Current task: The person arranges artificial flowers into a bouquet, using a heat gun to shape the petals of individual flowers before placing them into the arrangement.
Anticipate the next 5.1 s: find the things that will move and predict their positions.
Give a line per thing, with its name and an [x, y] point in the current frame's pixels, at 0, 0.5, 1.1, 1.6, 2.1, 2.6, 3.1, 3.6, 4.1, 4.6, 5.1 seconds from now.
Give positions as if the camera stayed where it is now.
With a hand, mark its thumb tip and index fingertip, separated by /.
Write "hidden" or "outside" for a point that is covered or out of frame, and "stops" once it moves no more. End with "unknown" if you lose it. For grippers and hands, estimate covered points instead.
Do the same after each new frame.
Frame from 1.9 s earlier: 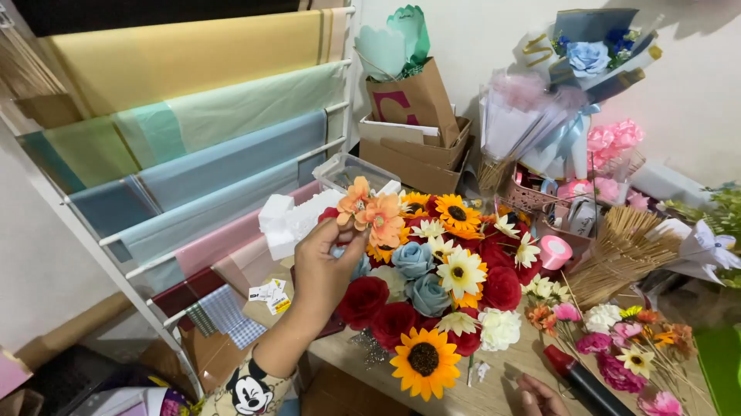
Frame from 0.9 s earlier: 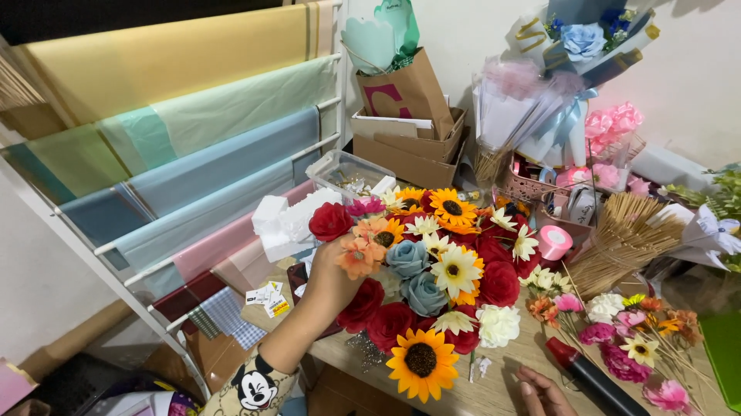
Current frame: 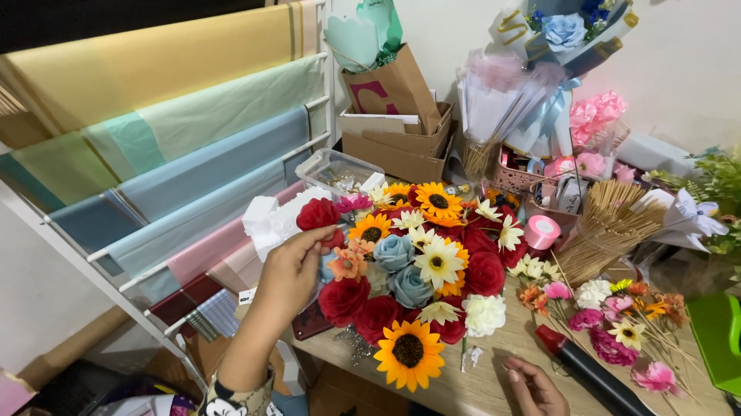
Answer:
orange two-blossom flower sprig: [534, 299] [534, 299] [534, 299] [534, 299] [551, 297] [577, 278] [593, 302] [625, 376] [564, 330] [549, 290] [588, 323]
black heat gun with red nozzle: [592, 373] [592, 373] [599, 378] outside outside outside outside outside [699, 413] [674, 414] outside
left hand: [318, 249]/[333, 228] [335, 268]/[336, 241] outside/[454, 415] [580, 341]/[575, 348] [599, 334]/[586, 332] [577, 313]/[576, 309] [608, 347]/[617, 345] [626, 393]/[632, 391] [586, 363]/[582, 352] [566, 338]/[562, 319] [614, 380]/[603, 350]
right hand: [509, 373]/[507, 361] [513, 374]/[508, 363] [604, 403]/[628, 368] outside outside outside/[707, 415] outside/[664, 391] outside/[607, 410] outside/[684, 396] outside/[706, 404] [610, 409]/[600, 401]

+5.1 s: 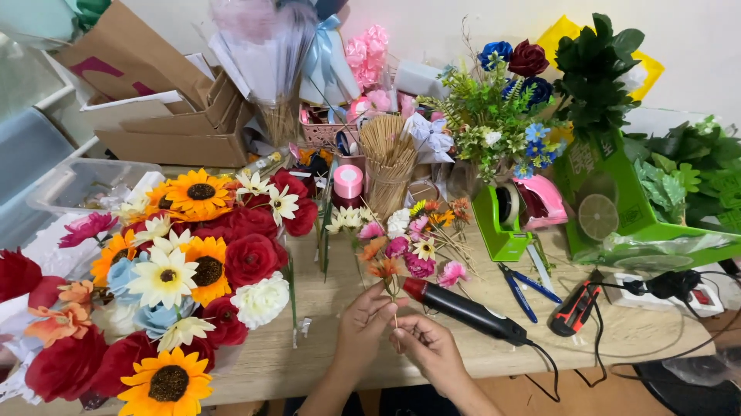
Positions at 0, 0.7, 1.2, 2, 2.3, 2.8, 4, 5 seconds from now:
orange two-blossom flower sprig: [381, 260] [389, 257] [386, 262] [372, 269] [367, 266] [362, 263] [366, 264] [365, 268]
left hand: [395, 307]/[390, 281] [386, 304]/[374, 278] [386, 303]/[375, 282] [380, 298]/[372, 286] [378, 300]/[377, 285] [376, 295]/[372, 287] [371, 294]/[372, 286] [366, 289]/[369, 283]
right hand: [397, 333]/[389, 330] [384, 324]/[381, 321] [380, 319]/[378, 315] [378, 325]/[378, 321] [377, 325]/[377, 324] [377, 326]/[375, 321] [378, 327]/[377, 322] [394, 331]/[392, 310]

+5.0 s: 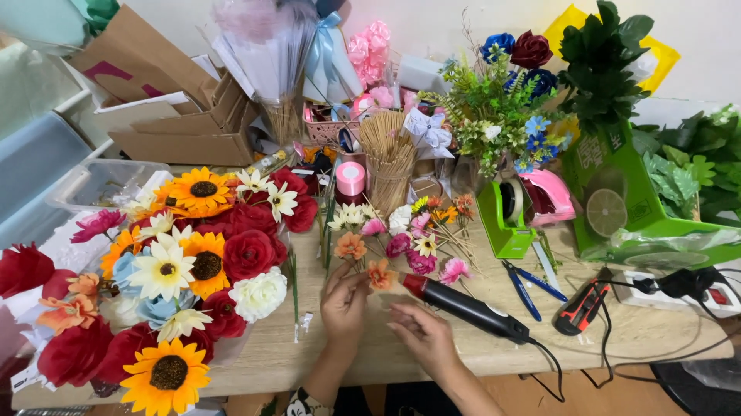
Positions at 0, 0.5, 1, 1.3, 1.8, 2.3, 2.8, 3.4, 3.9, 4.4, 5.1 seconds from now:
orange two-blossom flower sprig: [365, 261] [356, 258] [358, 246] [358, 249] [354, 250] [359, 252] [362, 252] [371, 253] [378, 257] stops
black heat gun with red nozzle: [467, 307] [461, 307] [460, 309] [436, 315] [425, 323] [429, 327] [439, 322] [434, 329] [434, 321] [442, 321] [440, 323]
left hand: [365, 283]/[368, 276] [354, 281]/[359, 277] [351, 264]/[355, 261] [345, 266]/[350, 263] [345, 265]/[349, 262] [347, 267]/[352, 263] [350, 268]/[356, 265] [359, 273]/[363, 267] stops
right hand: [393, 324]/[391, 304] [471, 334]/[476, 297] [468, 343]/[455, 312] [460, 353]/[439, 314] [465, 374]/[440, 315] [454, 365]/[440, 312] [465, 365]/[454, 310] [459, 371]/[446, 315] [460, 365]/[448, 308] stops

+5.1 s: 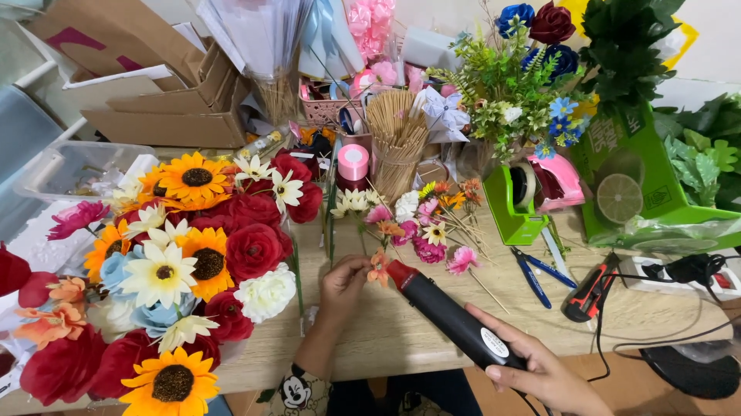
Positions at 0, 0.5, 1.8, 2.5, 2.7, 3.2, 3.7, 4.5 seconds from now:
orange two-blossom flower sprig: [383, 251] [387, 251] [380, 252] [376, 254] [373, 256] [369, 260] [361, 258] [393, 260]
black heat gun with red nozzle: [455, 321] [449, 332] [455, 325] [477, 309] [484, 313] [493, 328] [497, 333] [499, 331]
left hand: [369, 270]/[373, 264] [371, 273]/[376, 266] [369, 272]/[372, 262] [369, 277]/[366, 264] [371, 276]/[363, 260] [387, 288]/[378, 268] [385, 278]/[382, 266] [392, 277]/[401, 271]
right hand: [485, 368]/[469, 307] [485, 380]/[464, 319] [491, 379]/[472, 316] [510, 361]/[495, 296] [516, 367]/[503, 302] [530, 383]/[514, 317] [532, 392]/[515, 323] [537, 387]/[521, 324]

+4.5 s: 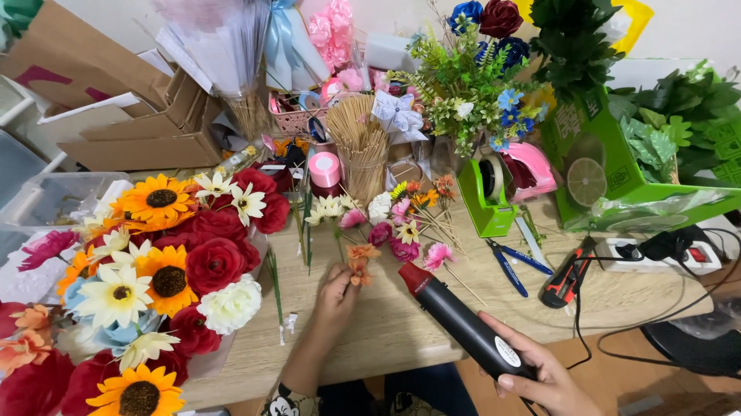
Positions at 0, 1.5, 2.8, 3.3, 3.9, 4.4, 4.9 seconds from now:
orange two-blossom flower sprig: [361, 263] [374, 252] [362, 244] [371, 253] [365, 248] [376, 254] [378, 259]
black heat gun with red nozzle: [463, 326] [439, 338] [438, 333] [436, 330] [436, 332] [447, 324] [455, 333]
right hand: [499, 378]/[486, 316] [466, 391]/[456, 328] [459, 387]/[456, 322] [454, 385]/[452, 321] [458, 388]/[454, 324] [472, 382]/[467, 319] [485, 387]/[476, 323]

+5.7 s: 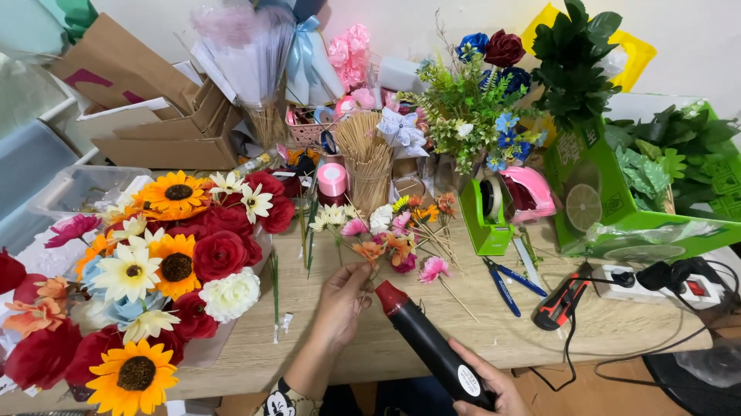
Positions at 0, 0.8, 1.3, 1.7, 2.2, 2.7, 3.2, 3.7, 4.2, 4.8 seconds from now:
orange two-blossom flower sprig: [382, 248] [368, 253] [371, 255] [367, 256] [368, 259] [366, 266] [364, 293] [369, 297] [374, 301] [374, 310]
black heat gun with red nozzle: [432, 347] [432, 348] [429, 330] [432, 336] [432, 328] [442, 337] [470, 341] [461, 345] [470, 357] [461, 352]
left hand: [365, 270]/[369, 267] [350, 262]/[367, 268] [374, 283]/[378, 272] [368, 276]/[378, 274] [370, 280]/[379, 283] [374, 287]/[375, 281] [371, 296]/[368, 296] [371, 299]/[373, 297] [372, 304]/[374, 299] [374, 307]/[377, 305]
right hand: [450, 404]/[449, 340] [447, 404]/[449, 340] [440, 391]/[447, 328] [444, 395]/[449, 332] [438, 384]/[448, 327] [452, 393]/[459, 334] [489, 399]/[489, 338] [491, 401]/[476, 341] [507, 411]/[486, 351] [494, 406]/[474, 345]

